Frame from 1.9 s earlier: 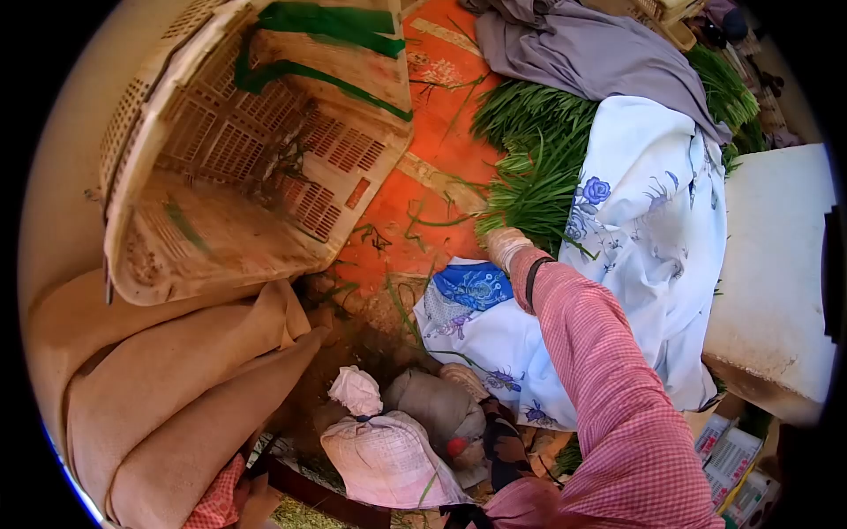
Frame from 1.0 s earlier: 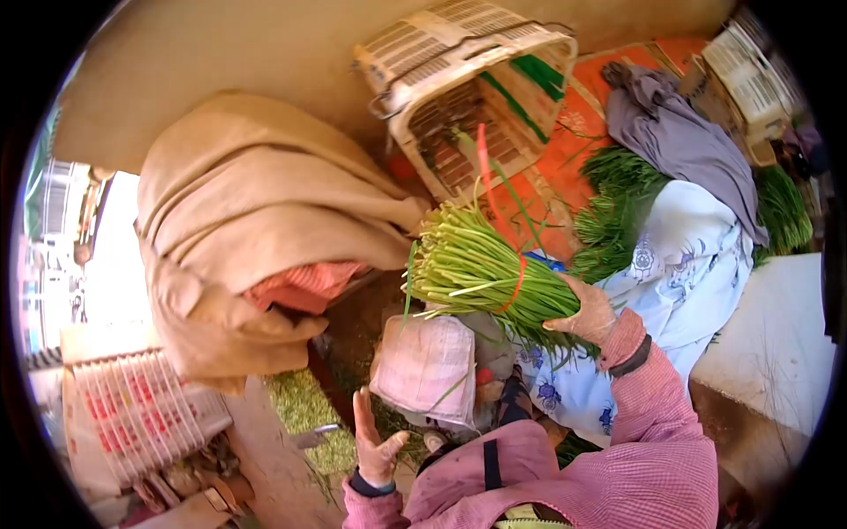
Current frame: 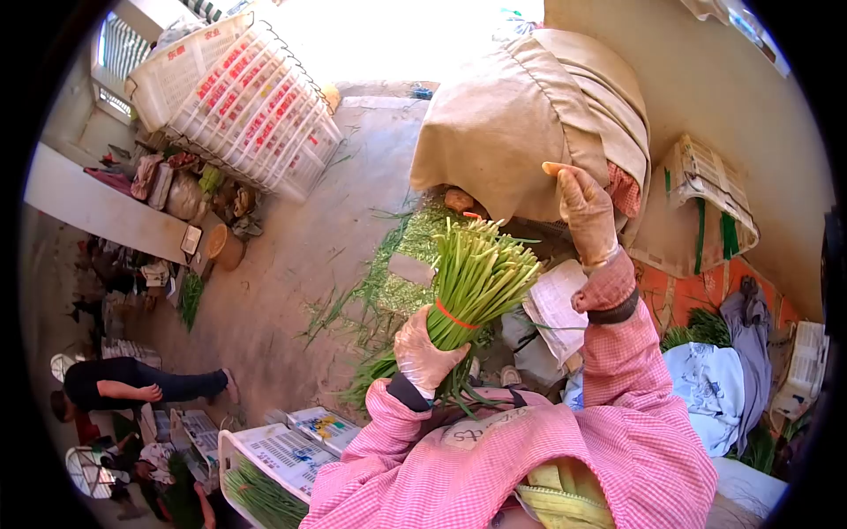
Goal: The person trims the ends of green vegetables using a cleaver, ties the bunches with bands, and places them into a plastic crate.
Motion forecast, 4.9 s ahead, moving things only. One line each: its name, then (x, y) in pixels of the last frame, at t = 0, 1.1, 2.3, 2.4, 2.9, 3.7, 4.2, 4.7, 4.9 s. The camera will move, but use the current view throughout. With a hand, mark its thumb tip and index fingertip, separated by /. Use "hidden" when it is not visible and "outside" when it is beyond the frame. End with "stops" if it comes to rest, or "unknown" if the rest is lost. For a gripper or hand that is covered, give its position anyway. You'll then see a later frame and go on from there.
bunch of green chives with red band: (453, 317) (368, 379) (348, 322) (363, 317) (394, 292) (393, 301) (395, 302) (393, 303) (389, 290)
left hand: (464, 344)/(434, 306) (365, 402)/(353, 367) (339, 294)/(333, 284) (358, 289)/(351, 280) (418, 285)/(398, 274) (427, 283)/(405, 274) (427, 280)/(408, 276) (421, 283)/(404, 275) (397, 288)/(377, 276)
right hand: (540, 197)/(547, 163) (389, 276)/(391, 285) (357, 325)/(374, 329) (380, 335)/(388, 332) (447, 279)/(442, 264) (446, 268)/(444, 265) (435, 272)/(436, 276) (432, 275)/(433, 274) (438, 248)/(431, 230)

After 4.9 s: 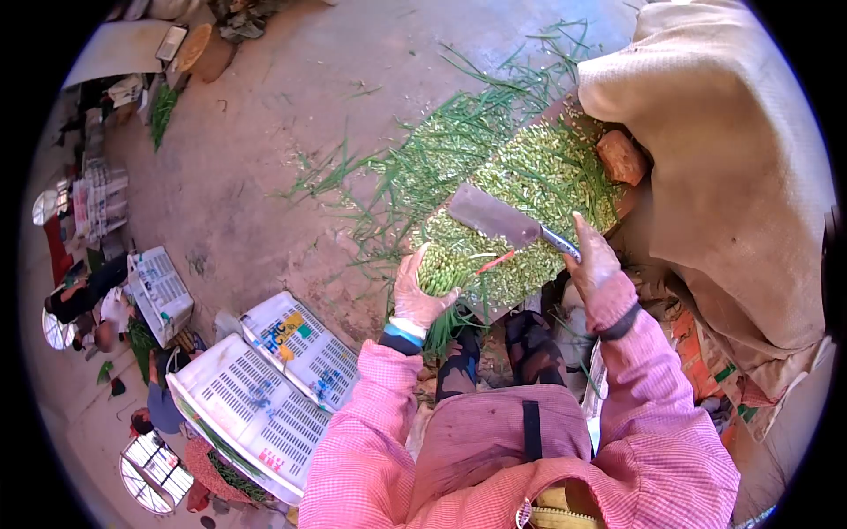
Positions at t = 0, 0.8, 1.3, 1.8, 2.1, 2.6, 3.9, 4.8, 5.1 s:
bunch of green chives with red band: (441, 288) outside (442, 501) (434, 331) (457, 268) (451, 274) (445, 284) (387, 444) (322, 468)
steel cleaver: (504, 221) (509, 227) (509, 227) (509, 227) (509, 227) (508, 217) (498, 217) (474, 322) (474, 322)
left hand: (457, 289)/(428, 245) outside (461, 520)/(435, 477) (480, 336)/(444, 290) (486, 281)/(461, 238) (502, 272)/(472, 225) (501, 275)/(478, 244) (373, 461)/(389, 427) (330, 483)/(313, 464)
right hand: (562, 254)/(571, 216) outside/(393, 511) (650, 463)/(732, 386) (492, 362)/(484, 367) (517, 306)/(518, 301) (535, 239)/(530, 222) (531, 219)/(535, 210) (421, 500)/(421, 444) (407, 450)/(413, 412)

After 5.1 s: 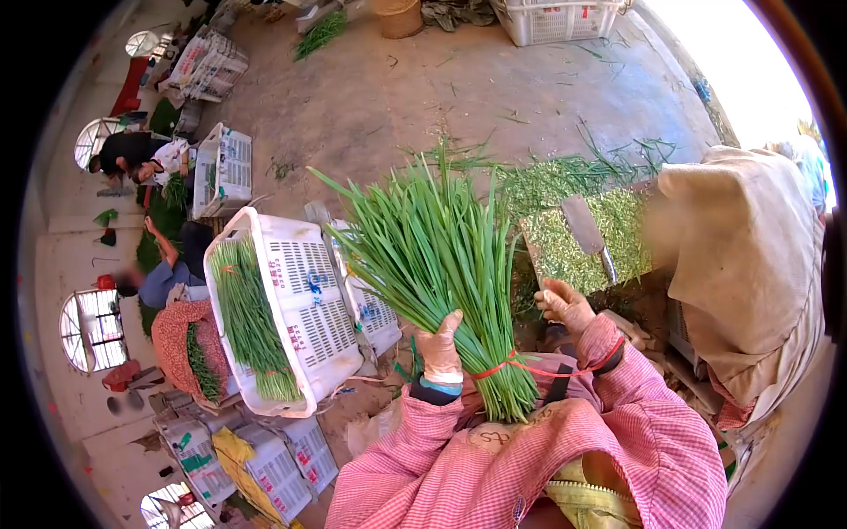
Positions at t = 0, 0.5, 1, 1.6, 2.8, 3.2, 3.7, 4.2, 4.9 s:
bunch of green chives with red band: (457, 298) (361, 281) (388, 275) (379, 275) (355, 364) (368, 370) (364, 377) (357, 374) (363, 370)
left hand: (456, 314)/(442, 296) (372, 321)/(359, 296) (381, 305)/(374, 279) (366, 302)/(362, 273) (337, 383)/(327, 360) (323, 406)/(321, 375) (337, 396)/(332, 371) (346, 399)/(338, 373) (344, 411)/(336, 380)
right hand: (542, 295)/(542, 282) (401, 200)/(383, 178) (506, 146)/(515, 147) (451, 241)/(450, 229) (393, 330)/(387, 334) (459, 299)/(450, 306) (489, 264)/(482, 249) (362, 379)/(362, 365) (399, 283)/(390, 251)

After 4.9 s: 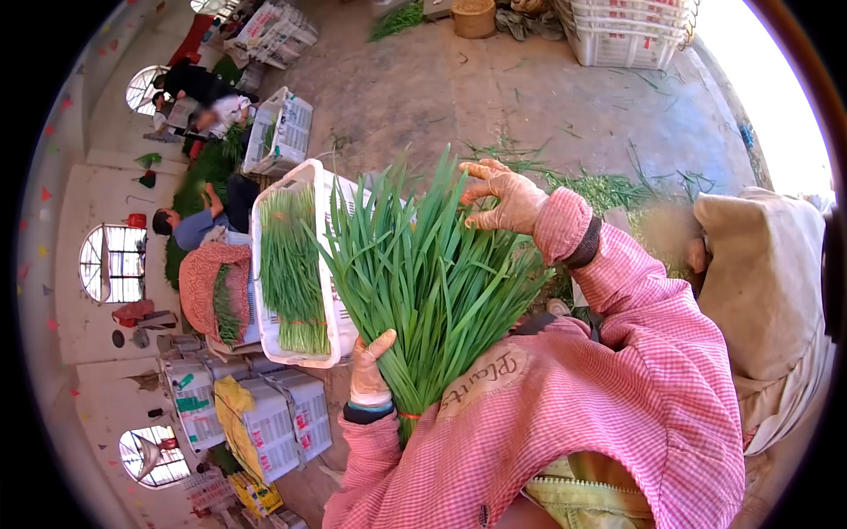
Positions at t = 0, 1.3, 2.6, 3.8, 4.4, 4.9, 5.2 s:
bunch of green chives with red band: (421, 298) (419, 314) (420, 313) (433, 303) (424, 295) (406, 297) (397, 234)
left hand: (394, 333)/(391, 304) (395, 334)/(392, 313) (409, 333)/(403, 304) (415, 324)/(405, 295) (408, 313)/(405, 287) (370, 290)/(377, 281) (363, 255)/(342, 245)
right hand: (470, 224)/(465, 198) (502, 179)/(507, 138) (427, 299)/(410, 278) (460, 225)/(459, 219) (430, 337)/(426, 319) (486, 321)/(483, 300) (412, 280)/(408, 270)

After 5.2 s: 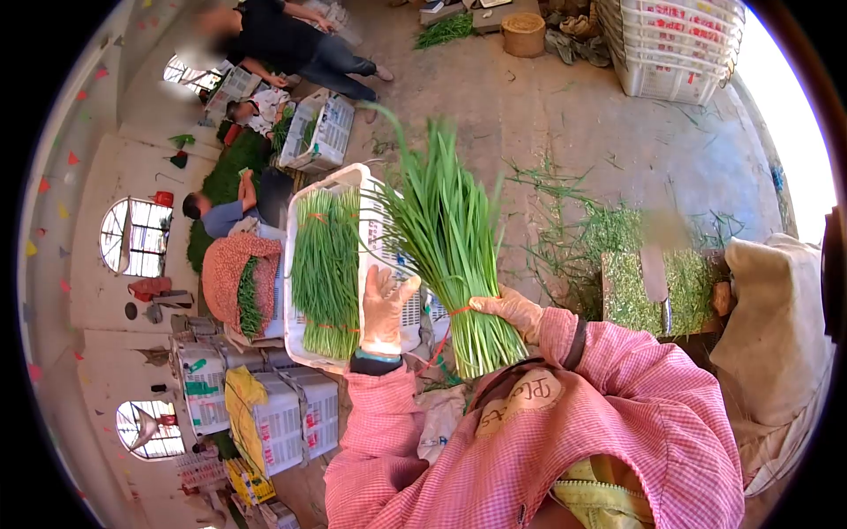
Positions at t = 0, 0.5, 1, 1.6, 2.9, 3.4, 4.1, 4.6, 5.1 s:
bunch of green chives with red band: (457, 258) (439, 274) (442, 313) (445, 313) (444, 324) (425, 301) (438, 344) (467, 341) (498, 340)
left hand: (422, 275)/(395, 260) (423, 281)/(424, 266) (431, 333)/(423, 314) (436, 332)/(424, 311) (423, 333)/(416, 313) (391, 273)/(407, 266) (417, 382)/(447, 341) (475, 382)/(474, 336) (502, 382)/(466, 345)
right hand: (469, 306)/(461, 294) (443, 291)/(445, 282) (558, 209)/(563, 191) (498, 284)/(496, 278) (559, 231)/(561, 220) (465, 333)/(432, 299) (417, 285)/(404, 258) (516, 230)/(521, 208) (498, 203)/(498, 191)

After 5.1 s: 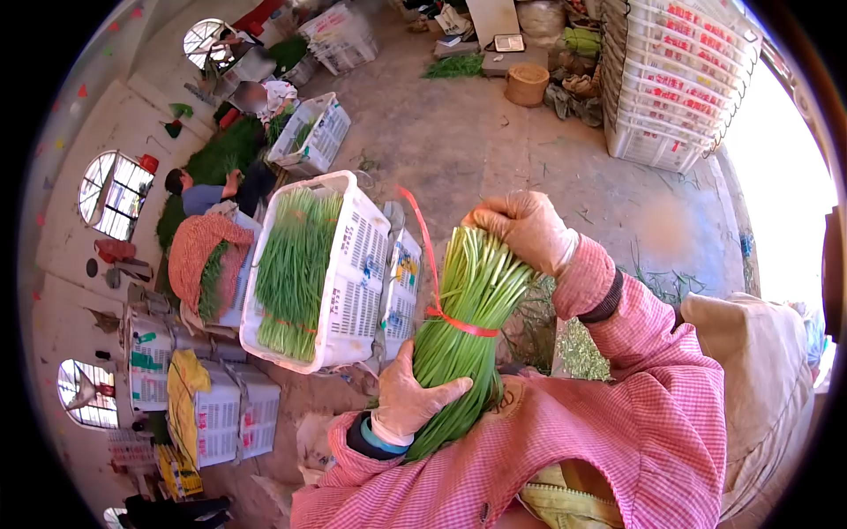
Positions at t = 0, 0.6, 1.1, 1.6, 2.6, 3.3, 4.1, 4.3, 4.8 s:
bunch of green chives with red band: (463, 337) (431, 309) (406, 274) (398, 281) (305, 252) (287, 233) (281, 247) (276, 239) (273, 249)
left hand: (462, 380)/(431, 343) (395, 326)/(405, 287) (407, 280)/(401, 259) (376, 272)/(385, 252) (294, 254)/(294, 242) (256, 232)/(277, 216) (241, 255)/(264, 227) (248, 251)/(271, 225) (238, 257)/(260, 231)
right hand: (483, 213)/(483, 206) (439, 247)/(417, 244) (427, 304)/(441, 233) (484, 274)/(477, 256) (321, 271)/(331, 285) (312, 266)/(324, 273) (319, 279)/(309, 256) (298, 267)/(285, 248) (427, 302)/(437, 270)

